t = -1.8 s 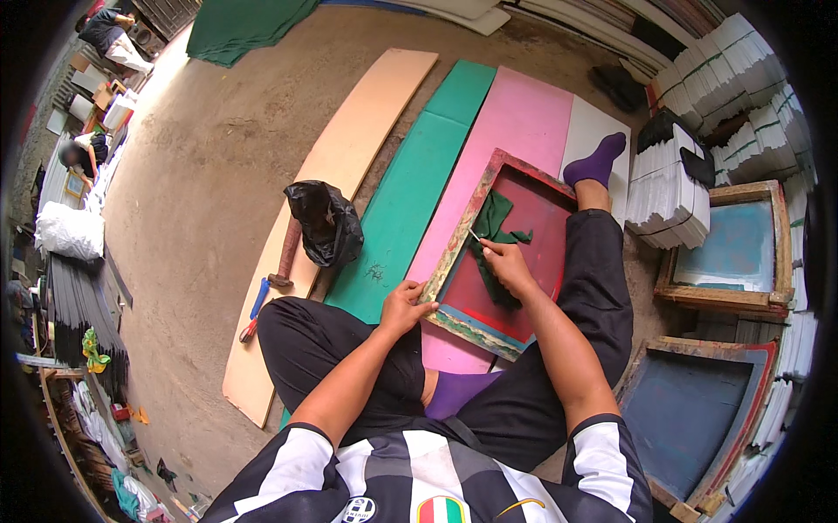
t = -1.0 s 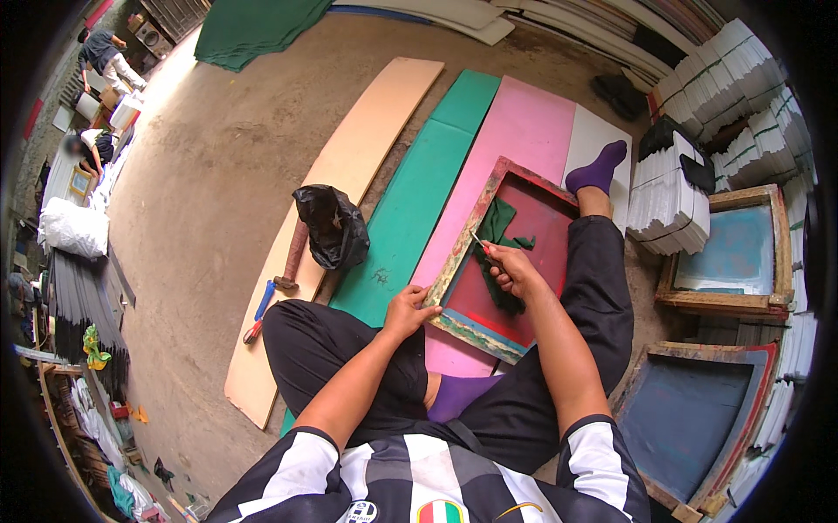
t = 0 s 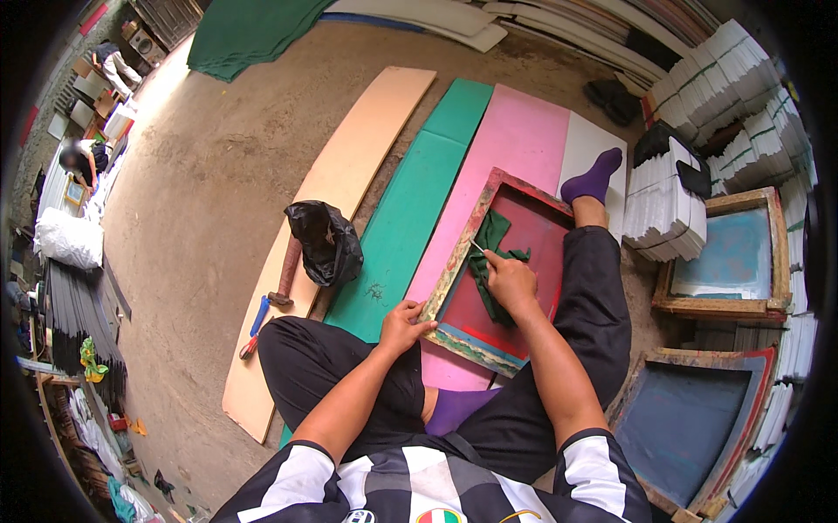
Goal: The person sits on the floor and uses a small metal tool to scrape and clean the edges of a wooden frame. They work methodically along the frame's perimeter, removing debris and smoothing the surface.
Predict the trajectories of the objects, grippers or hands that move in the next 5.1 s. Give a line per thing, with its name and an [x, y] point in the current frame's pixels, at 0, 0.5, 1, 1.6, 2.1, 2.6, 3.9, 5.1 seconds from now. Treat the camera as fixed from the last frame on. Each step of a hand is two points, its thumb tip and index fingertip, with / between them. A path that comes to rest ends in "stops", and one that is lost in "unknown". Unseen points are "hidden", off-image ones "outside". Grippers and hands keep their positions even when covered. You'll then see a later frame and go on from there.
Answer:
left hand: [436, 324]/[427, 303] [437, 324]/[427, 304] [446, 313]/[434, 299] [450, 313]/[440, 299] [451, 307]/[435, 295] [449, 304]/[437, 295] [454, 294]/[442, 283] [452, 294]/[441, 282]

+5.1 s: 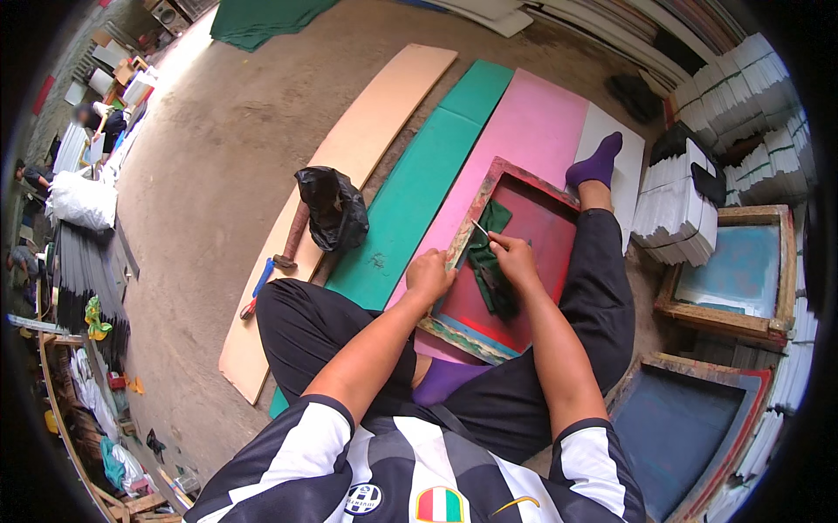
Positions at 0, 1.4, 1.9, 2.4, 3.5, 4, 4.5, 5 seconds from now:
small red-handled metal tool: [484, 233] [481, 227] [491, 224] [490, 224] [492, 225] [490, 225] [491, 226] [489, 216]

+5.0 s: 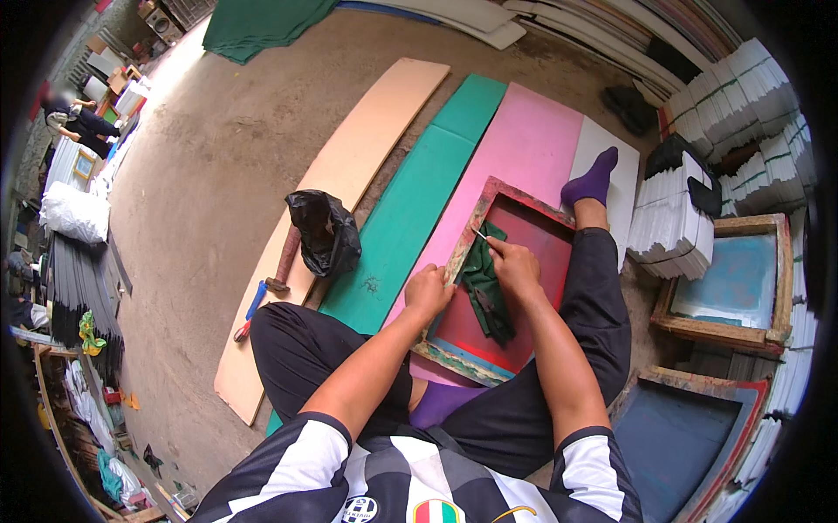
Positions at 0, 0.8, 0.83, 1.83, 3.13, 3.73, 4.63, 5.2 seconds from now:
small red-handled metal tool: [483, 237] [480, 235] [480, 235] [487, 230] [490, 220] [486, 221] [491, 218] [492, 213]
left hand: [453, 287]/[442, 279] [451, 287]/[441, 280] [451, 287]/[441, 280] [452, 290]/[442, 280] [462, 278]/[447, 267] [458, 279]/[448, 265] [461, 277]/[448, 267] [466, 267]/[451, 261]
right hand: [493, 250]/[492, 239] [491, 249]/[488, 237] [491, 249]/[488, 236] [494, 241]/[492, 230] [499, 233]/[497, 223] [496, 237]/[491, 225] [498, 228]/[497, 218] [501, 225]/[498, 218]

